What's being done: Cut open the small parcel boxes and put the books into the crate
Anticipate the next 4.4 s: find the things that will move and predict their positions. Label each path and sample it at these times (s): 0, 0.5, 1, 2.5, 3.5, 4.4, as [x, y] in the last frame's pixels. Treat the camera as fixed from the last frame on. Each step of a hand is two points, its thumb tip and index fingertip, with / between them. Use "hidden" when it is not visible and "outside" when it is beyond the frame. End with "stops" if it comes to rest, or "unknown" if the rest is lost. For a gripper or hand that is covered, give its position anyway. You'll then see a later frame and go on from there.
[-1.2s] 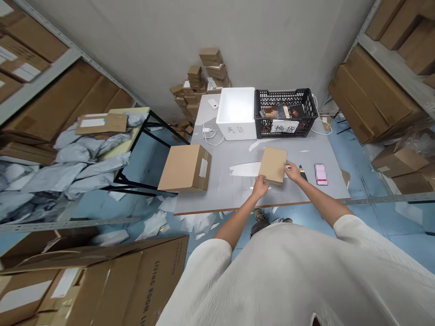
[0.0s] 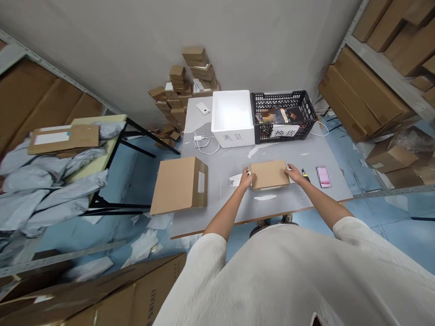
left hand: [255, 174]/[249, 167] [257, 163]/[250, 160] [260, 175]/[255, 173] [260, 179]/[254, 175] [261, 168]/[254, 167] [265, 174]/[263, 166]
right hand: [285, 170]/[286, 165] [290, 157]/[291, 155] [291, 171]/[292, 169] [289, 174]/[291, 171] [289, 165]/[291, 163] unknown

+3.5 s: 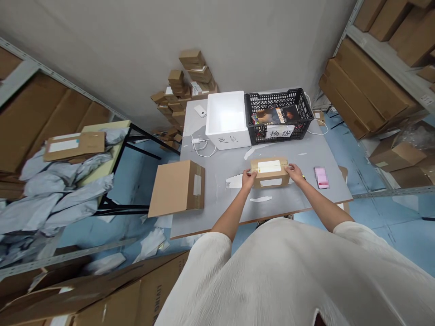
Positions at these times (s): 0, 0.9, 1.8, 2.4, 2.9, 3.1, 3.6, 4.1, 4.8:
small cardboard parcel box: [270, 172] [264, 172] [262, 166] [262, 166] [251, 172] [252, 173] [268, 172] stops
left hand: [256, 170]/[250, 168] [259, 177]/[257, 168] [253, 172]/[251, 165] [272, 173]/[273, 166] [236, 177]/[233, 169] [238, 181]/[235, 174] [254, 181]/[252, 172] [265, 186]/[266, 177] [263, 185]/[263, 176]

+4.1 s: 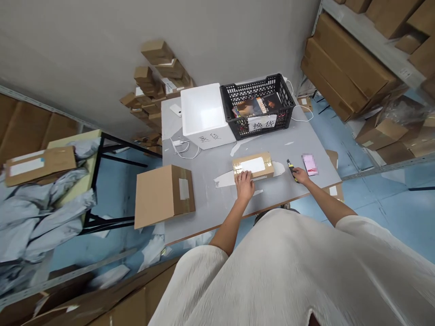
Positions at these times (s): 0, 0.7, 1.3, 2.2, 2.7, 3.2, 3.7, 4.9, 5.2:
black and yellow utility knife: [292, 169] [292, 169] [292, 160] [247, 167] [246, 166] [253, 163] [248, 166] [250, 165] [259, 163]
right hand: [293, 174]/[291, 170] [291, 176]/[291, 170] [291, 162]/[289, 163] [252, 167]/[251, 165] [251, 167]/[250, 165] [258, 163]/[258, 163] [254, 166]/[254, 165] [258, 165]/[256, 165] [266, 163]/[264, 163]

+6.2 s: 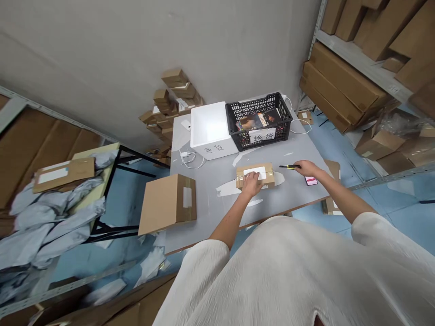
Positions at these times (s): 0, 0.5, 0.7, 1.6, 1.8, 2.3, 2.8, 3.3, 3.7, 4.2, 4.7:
black and yellow utility knife: [292, 167] [286, 170] [280, 169] [283, 177] [283, 173] [281, 176] [276, 175] [276, 174] [280, 175] [277, 166] [261, 168]
left hand: [261, 185]/[260, 175] [264, 186]/[263, 175] [264, 186]/[264, 176] [261, 185]/[259, 171] [256, 176]/[256, 167] [257, 176]/[258, 168] [258, 174]/[258, 166] [258, 174]/[258, 167] [258, 175]/[258, 167] [259, 181]/[256, 172] [248, 187]/[248, 182]
right hand: [296, 168]/[293, 168] [288, 172]/[286, 171] [284, 169]/[281, 170] [281, 178]/[284, 181] [281, 174]/[281, 175] [281, 179]/[277, 174] [278, 178]/[276, 173] [279, 178]/[276, 172] [281, 177]/[278, 171] [276, 169]/[276, 165] [261, 171]/[260, 168]

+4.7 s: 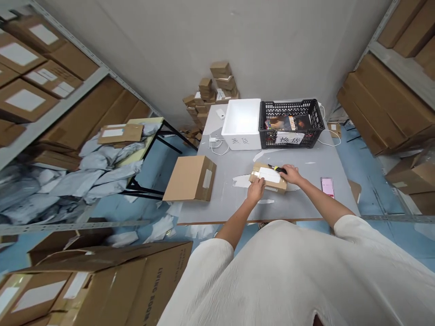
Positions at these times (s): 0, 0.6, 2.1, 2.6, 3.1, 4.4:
black and yellow utility knife: [280, 169] [288, 174] [291, 174] [297, 179] [302, 180] [295, 182]
left hand: [264, 185]/[264, 180] [276, 177]/[269, 166] [276, 188]/[281, 178] [276, 188]/[280, 179] [277, 185]/[281, 174] [276, 176]/[280, 167]
right hand: [280, 173]/[279, 170] [286, 176]/[286, 176] [295, 174]/[294, 174] [296, 181]/[296, 182] [298, 181]/[302, 184] [296, 185]/[294, 178]

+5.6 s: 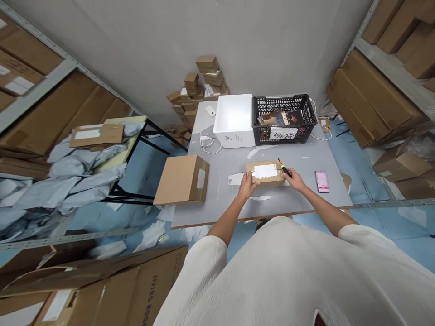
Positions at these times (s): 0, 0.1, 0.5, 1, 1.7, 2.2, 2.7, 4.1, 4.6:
small cardboard parcel box: [266, 173] [269, 173] [274, 181] [273, 172] stops
black and yellow utility knife: [285, 169] [290, 167] [296, 170] [293, 174] [296, 165] [277, 168] [272, 168] stops
left hand: [258, 183]/[251, 171] [261, 181]/[254, 169] [263, 174]/[255, 168] [263, 187]/[257, 174] [259, 180]/[259, 171] [260, 184]/[263, 173] [260, 185]/[264, 172] [261, 184]/[264, 174] [262, 181]/[264, 171]
right hand: [284, 173]/[285, 171] [287, 171]/[288, 169] [293, 172]/[294, 171] [291, 178]/[293, 178] [293, 166]/[293, 165] [277, 169]/[275, 169] [270, 170]/[269, 170] [270, 169]/[272, 170] [274, 169]/[274, 171]

